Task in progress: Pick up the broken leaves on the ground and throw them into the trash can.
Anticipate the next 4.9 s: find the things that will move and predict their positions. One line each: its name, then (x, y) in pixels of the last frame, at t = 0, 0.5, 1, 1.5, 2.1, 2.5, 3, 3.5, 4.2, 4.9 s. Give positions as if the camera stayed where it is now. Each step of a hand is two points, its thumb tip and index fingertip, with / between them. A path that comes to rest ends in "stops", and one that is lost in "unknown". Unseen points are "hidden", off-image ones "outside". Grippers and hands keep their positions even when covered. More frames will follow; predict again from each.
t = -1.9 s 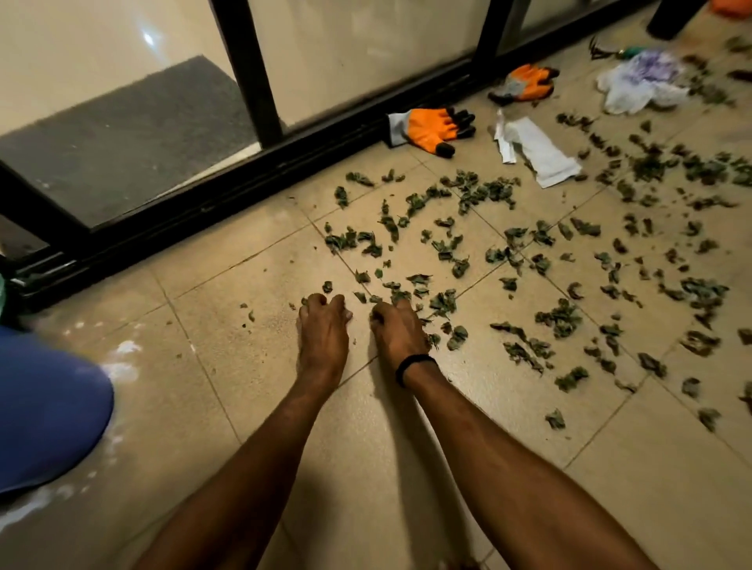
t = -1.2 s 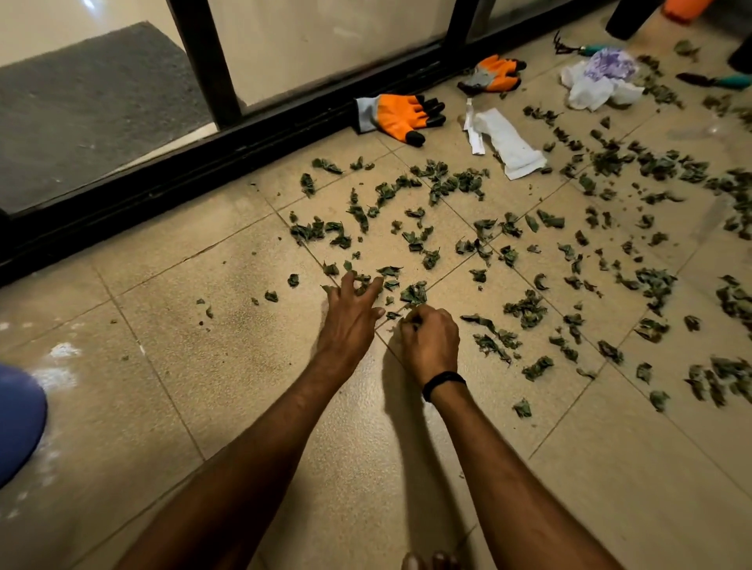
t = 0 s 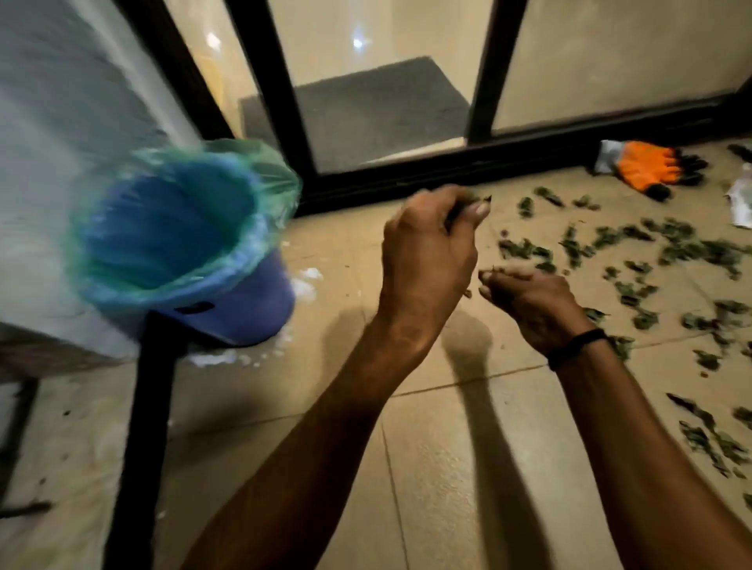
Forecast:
small bunch of dry leaves: (468, 208) (147, 220) hidden hidden hidden hidden hidden hidden hidden hidden
small bunch of dry leaves: (496, 280) (193, 203) hidden hidden hidden hidden hidden hidden hidden hidden
small bunch of dry leaves: (466, 293) (466, 293) (466, 293) (466, 293) (462, 288) (527, 293) (527, 310) (500, 287) (134, 179) hidden
small bunch of dry leaves: hidden hidden hidden hidden (575, 319) (606, 336) (564, 305) (556, 297) (175, 180) hidden
left hand: (481, 202)/(479, 201) (170, 224)/(151, 209) (393, 189)/(387, 180) (452, 301)/(453, 287) (467, 296)/(470, 291) (528, 312)/(528, 308) (527, 311)/(531, 312) (501, 276)/(500, 276) (146, 181)/(124, 176) (419, 206)/(416, 195)
right hand: (483, 278)/(481, 275) (171, 203)/(188, 190) (422, 196)/(421, 194) (547, 309)/(553, 312) (579, 328)/(572, 322) (615, 340)/(610, 334) (549, 311)/(560, 301) (548, 291)/(555, 288) (160, 188)/(181, 170) (468, 233)/(469, 226)

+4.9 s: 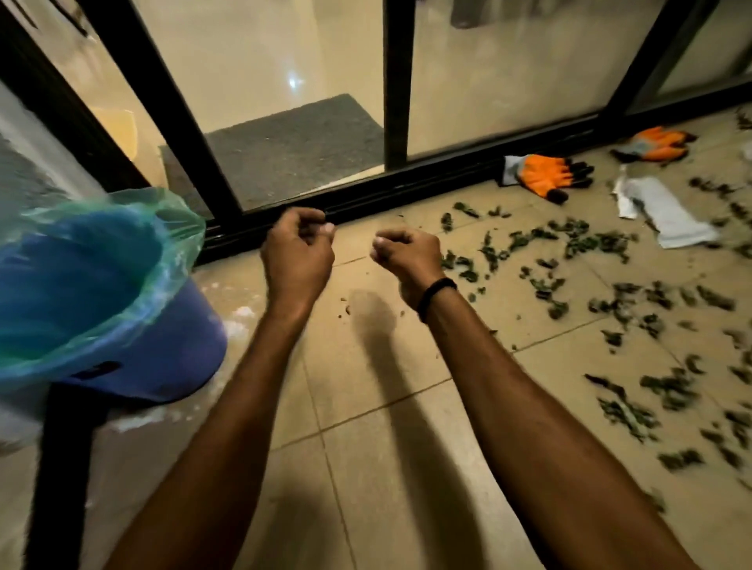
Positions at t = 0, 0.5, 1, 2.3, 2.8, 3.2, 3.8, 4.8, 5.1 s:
tiny leaf crumbs: (345, 307) (344, 311) (351, 311) (376, 317) (398, 323) (396, 327) (282, 216) hidden hidden
pinch of leaf pieces: (411, 300) (404, 301) (394, 310) (493, 331) (480, 330) (472, 332) (353, 259) hidden hidden
left hand: (327, 235)/(323, 225) (335, 317)/(341, 288) (346, 314)/(349, 309) (376, 319)/(382, 315) (396, 328)/(395, 316) (390, 335)/(395, 332) (263, 206)/(272, 209) (359, 241)/(353, 244) (517, 342)/(502, 335)
right hand: (383, 253)/(383, 247) (396, 313)/(405, 311) (405, 309)/(396, 315) (494, 318)/(493, 316) (485, 334)/(476, 338) (475, 335)/(468, 338) (330, 258)/(329, 252) (403, 250)/(402, 249) (593, 364)/(592, 373)

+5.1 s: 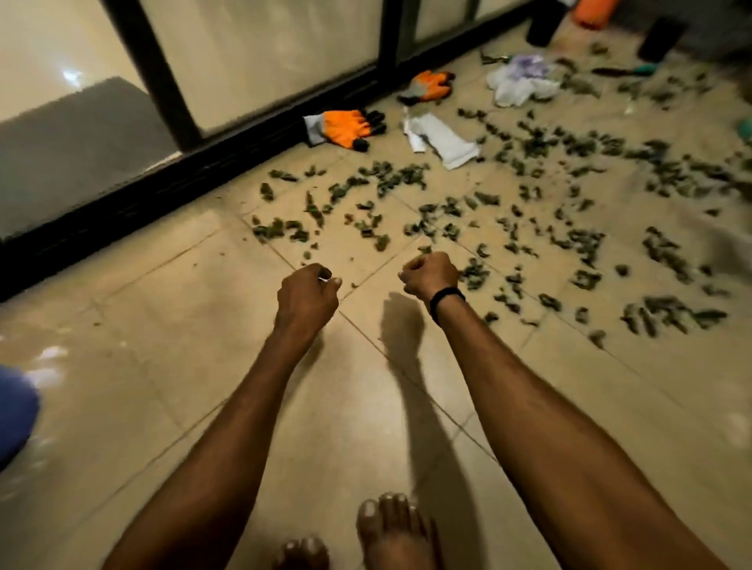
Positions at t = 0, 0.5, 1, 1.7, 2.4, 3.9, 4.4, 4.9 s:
handful of dry green leaves: (439, 300) (439, 300) (446, 304) (427, 292) (463, 280) (464, 304) (465, 302) (438, 280)
handful of dry green leaves: (491, 317) (477, 355) (491, 315) (463, 291) (489, 275) (492, 289) (491, 296) (507, 283)
left hand: (337, 277)/(328, 276) (408, 324)/(408, 313) (452, 317)/(445, 270) (421, 286)/(425, 281) (456, 287)/(474, 260) (481, 318)/(473, 274) (466, 300)/(465, 297) (428, 298)/(432, 261)
right hand: (404, 274)/(405, 282) (461, 357)/(482, 352) (478, 320)/(497, 300) (464, 292)/(460, 293) (483, 283)/(480, 283) (495, 298)/(495, 287) (490, 300)/(490, 295) (497, 295)/(509, 278)

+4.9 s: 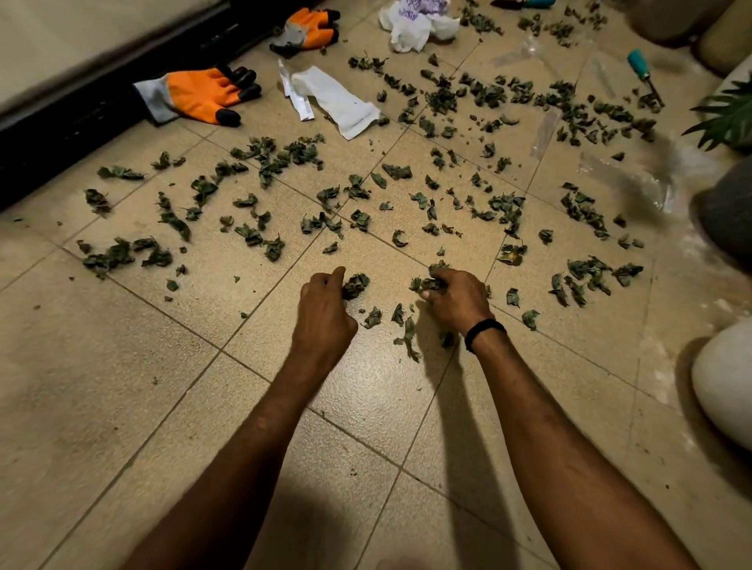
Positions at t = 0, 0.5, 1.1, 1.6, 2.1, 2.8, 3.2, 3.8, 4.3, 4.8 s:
handful of dry green leaves: (351, 287) (366, 298) (361, 294) (352, 293) (192, 262) hidden hidden hidden hidden hidden
handful of dry green leaves: (430, 282) (408, 301) (403, 292) (391, 299) (299, 269) hidden hidden hidden hidden hidden
handful of curled leaves: hidden hidden hidden (460, 317) hidden hidden hidden hidden (467, 320) (539, 317)
left hand: (342, 314)/(340, 267) (375, 311)/(369, 281) (365, 293)/(364, 262) (343, 308)/(355, 296) (199, 261)/(200, 250) unknown
right hand: (422, 295)/(432, 270) (399, 321)/(404, 284) (401, 309)/(410, 273) (395, 297)/(388, 301) (288, 264)/(290, 260) unknown

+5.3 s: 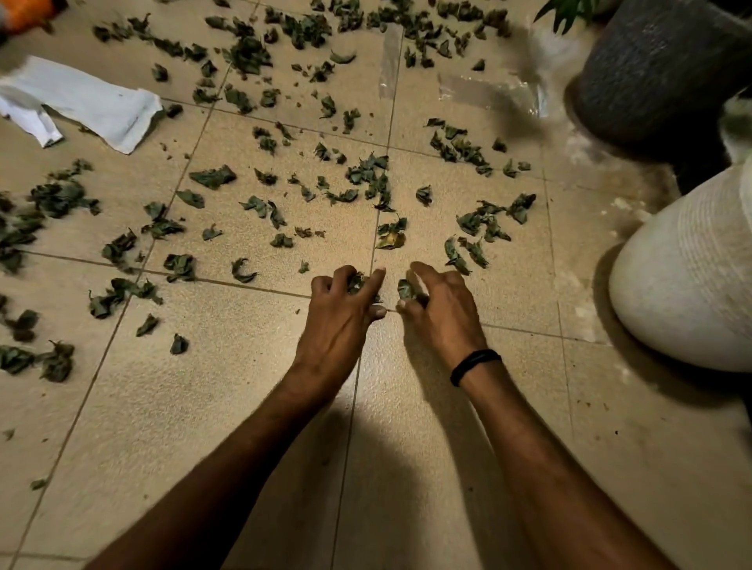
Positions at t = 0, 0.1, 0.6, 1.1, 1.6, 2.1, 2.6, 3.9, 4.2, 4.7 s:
handful of curled leaves: (357, 283) (358, 286) (325, 290) (255, 317) (154, 327) (157, 347) (174, 268) (154, 294) (144, 314) (72, 354)
handful of curled leaves: (410, 291) (408, 293) (403, 291) (379, 283) (283, 250) (252, 263) (289, 230) (292, 235) (263, 255) (245, 289)
left hand: (376, 302)/(375, 270) (373, 300)/(373, 284) (313, 284)/(323, 272) (254, 304)/(263, 310) (154, 296)/(169, 329) (161, 341)/(162, 354) (204, 258)/(170, 265) (157, 292)/(132, 312) (149, 305)/(149, 324) (42, 353)/(64, 376)
right hand: (408, 297)/(414, 271) (410, 297)/(413, 283) (400, 291)/(393, 290) (369, 282)/(367, 282) (284, 257)/(279, 257) (246, 257)/(246, 251) (282, 231)/(280, 215) (294, 232)/(293, 221) (248, 264)/(258, 256) (220, 291)/(227, 284)

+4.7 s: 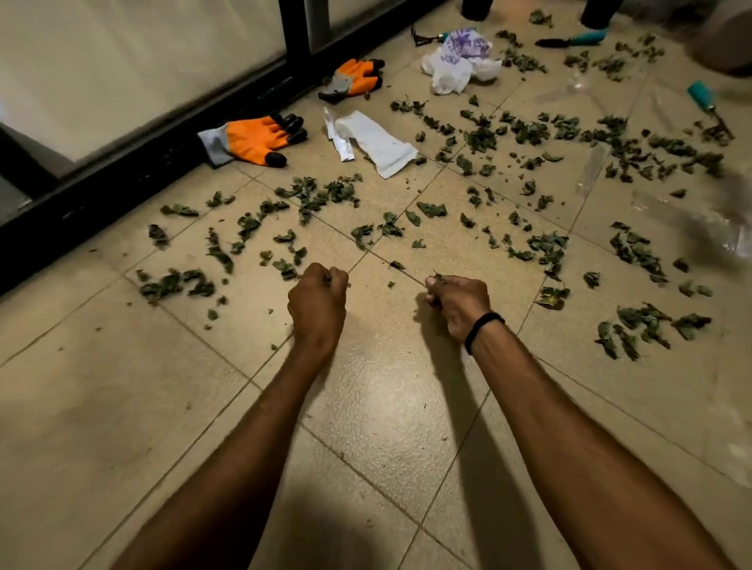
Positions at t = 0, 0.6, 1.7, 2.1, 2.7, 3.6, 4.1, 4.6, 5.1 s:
handful of curled leaves: (331, 280) outside hidden hidden hidden hidden hidden hidden hidden
handful of curled leaves: (436, 288) outside hidden hidden hidden hidden hidden hidden hidden
few dry leaf pieces: (397, 266) (397, 266) (397, 266) (397, 266) (397, 266) (397, 266) (397, 266) (400, 263) (386, 234)
left hand: (330, 270)/(329, 288) outside outside (250, 399)/(246, 397) (254, 401)/(255, 402) (218, 338)/(220, 336) (282, 305)/(274, 295) unknown
right hand: (424, 281)/(427, 279) outside (34, 323)/(24, 335) (326, 416)/(332, 405) (329, 460)/(347, 424) (269, 335)/(271, 336) (400, 282)/(402, 276) (393, 269)/(401, 259) (382, 242)/(386, 231)

